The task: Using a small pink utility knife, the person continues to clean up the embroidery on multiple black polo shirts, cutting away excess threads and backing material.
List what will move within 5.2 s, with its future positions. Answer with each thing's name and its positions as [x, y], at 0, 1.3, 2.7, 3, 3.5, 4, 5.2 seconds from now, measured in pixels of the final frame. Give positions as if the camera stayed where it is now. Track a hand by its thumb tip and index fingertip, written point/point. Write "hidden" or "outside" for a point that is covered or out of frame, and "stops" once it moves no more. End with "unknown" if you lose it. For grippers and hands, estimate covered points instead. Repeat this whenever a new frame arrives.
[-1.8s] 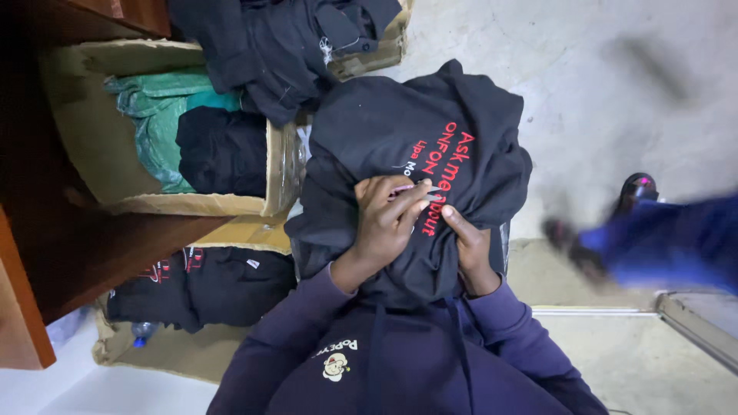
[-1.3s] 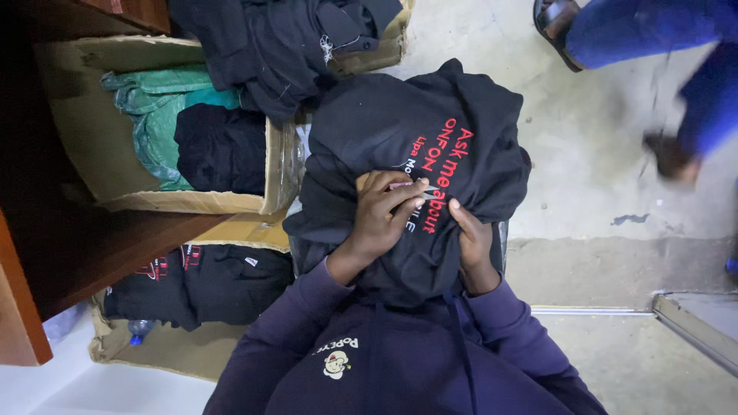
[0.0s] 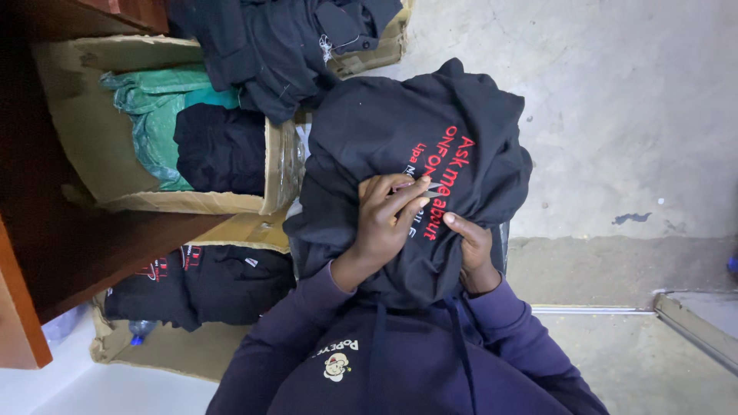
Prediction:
small pink thread cutter: [415, 189] [409, 195] [402, 190] [395, 192] stops
left hand: [427, 207]/[431, 186] [424, 203]/[426, 194] [413, 201]/[409, 185] [407, 203]/[402, 184] [406, 209]/[408, 192] [407, 207]/[409, 192] [404, 202]/[409, 191]
right hand: [446, 222]/[453, 191] [449, 223]/[449, 193] [430, 214]/[421, 187] [459, 222]/[453, 195] [460, 219]/[456, 195] [451, 220]/[444, 195] [443, 217]/[442, 196]

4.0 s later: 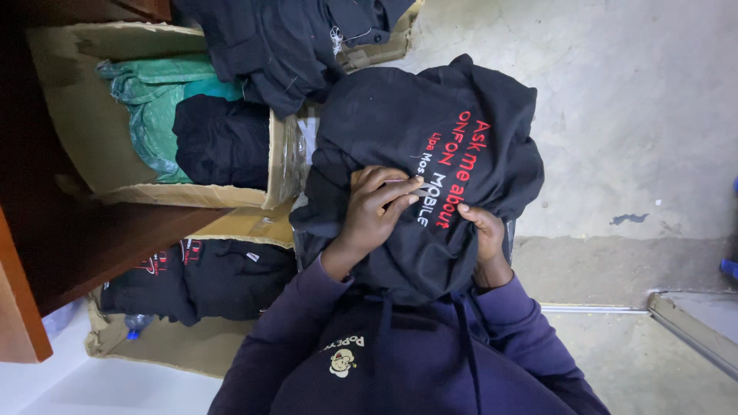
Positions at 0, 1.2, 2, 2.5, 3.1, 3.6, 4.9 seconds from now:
small pink thread cutter: [408, 188] [407, 185] [408, 182] [399, 181] [398, 185] [398, 183] [397, 178]
left hand: [420, 203]/[423, 187] [417, 198]/[423, 186] [416, 193]/[420, 183] [410, 191]/[408, 172] [409, 197]/[412, 177] [406, 196]/[414, 178] [406, 190]/[410, 173]
right hand: [460, 217]/[452, 192] [449, 214]/[448, 193] [455, 235]/[445, 193] [452, 256]/[449, 215] [461, 240]/[454, 195] [461, 242]/[455, 194] [460, 236]/[453, 188]

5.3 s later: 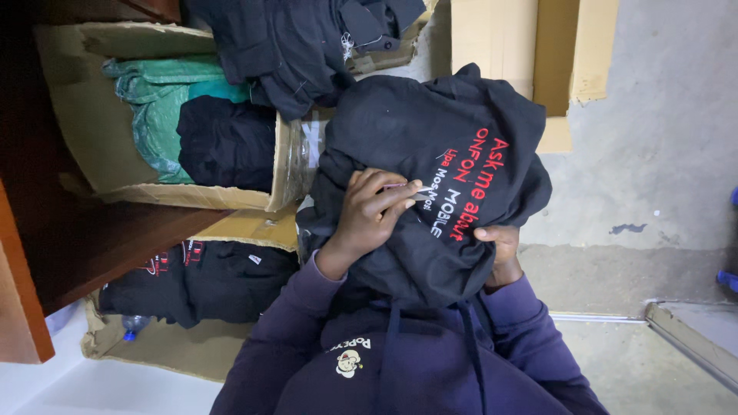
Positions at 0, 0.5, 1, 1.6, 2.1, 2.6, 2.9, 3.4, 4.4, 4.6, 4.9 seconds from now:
small pink thread cutter: [407, 190] [404, 187] [404, 189] [397, 190] [435, 307] [367, 175] [426, 201] [428, 219] [426, 220] [426, 219] [423, 201]
left hand: [415, 208]/[422, 194] [415, 205]/[421, 193] [408, 202]/[414, 189] [422, 212]/[424, 183] [443, 323]/[446, 317] [404, 180]/[389, 149] [440, 222]/[425, 178] [433, 234]/[436, 211] [428, 231]/[442, 215] [430, 231]/[438, 212] [424, 215]/[429, 192]
right hand: [475, 238]/[456, 195] [475, 236]/[458, 194] [481, 236]/[468, 196] [476, 220]/[461, 198] [455, 210]/[460, 187] [484, 214]/[474, 201] [481, 209]/[483, 195] [481, 213]/[491, 194] [485, 206]/[499, 183] [484, 210]/[491, 189] [471, 227]/[465, 202]

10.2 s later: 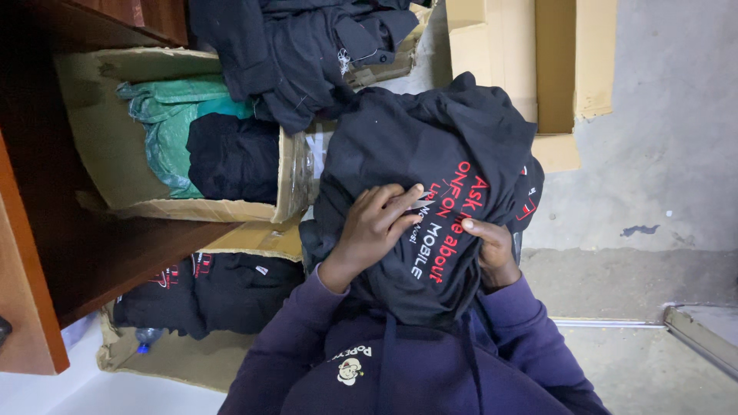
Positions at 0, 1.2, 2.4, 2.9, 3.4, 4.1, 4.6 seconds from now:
small pink thread cutter: [413, 203] [407, 191] [408, 192] [405, 189] [405, 192] [423, 192] [422, 190]
left hand: [419, 220]/[423, 194] [413, 211]/[425, 192] [414, 205]/[424, 195] [412, 207]/[421, 187] [413, 203]/[421, 190] [430, 208]/[440, 188] [430, 207]/[439, 188]
right hand: [470, 235]/[468, 204] [465, 238]/[465, 202] [467, 236]/[469, 203] [464, 239]/[465, 200] [468, 239]/[466, 206] [457, 219]/[466, 194] [456, 220]/[464, 196]

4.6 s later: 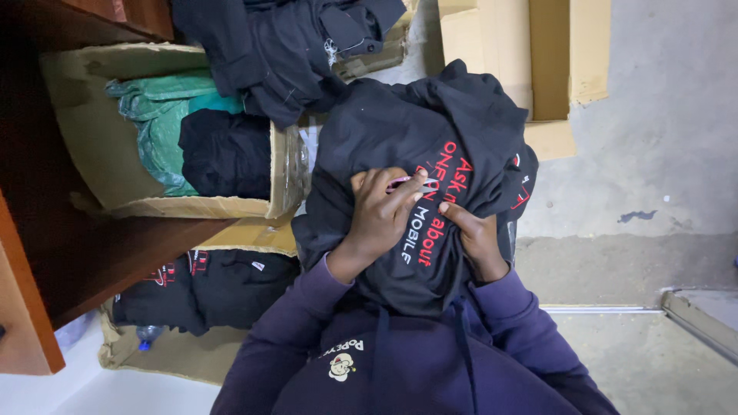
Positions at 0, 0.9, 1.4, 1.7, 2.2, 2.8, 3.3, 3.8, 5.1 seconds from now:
small pink thread cutter: [412, 183] [412, 184] [413, 186] [409, 183] [413, 183] [422, 187] [426, 189] [423, 183] [440, 204]
left hand: [420, 201]/[428, 181] [420, 201]/[429, 184] [423, 203]/[433, 185] [416, 197]/[425, 183] [420, 196]/[431, 184] [430, 206]/[438, 186] [428, 203]/[439, 192] [430, 198]/[438, 185] [436, 222]/[457, 190]
right hand: [447, 212]/[456, 188] [447, 214]/[457, 191] [444, 212]/[453, 186] [445, 213]/[454, 185] [451, 211]/[462, 182] [477, 189]/[488, 168] [476, 191]/[490, 169] [467, 195]/[480, 171] [502, 201]/[468, 185]

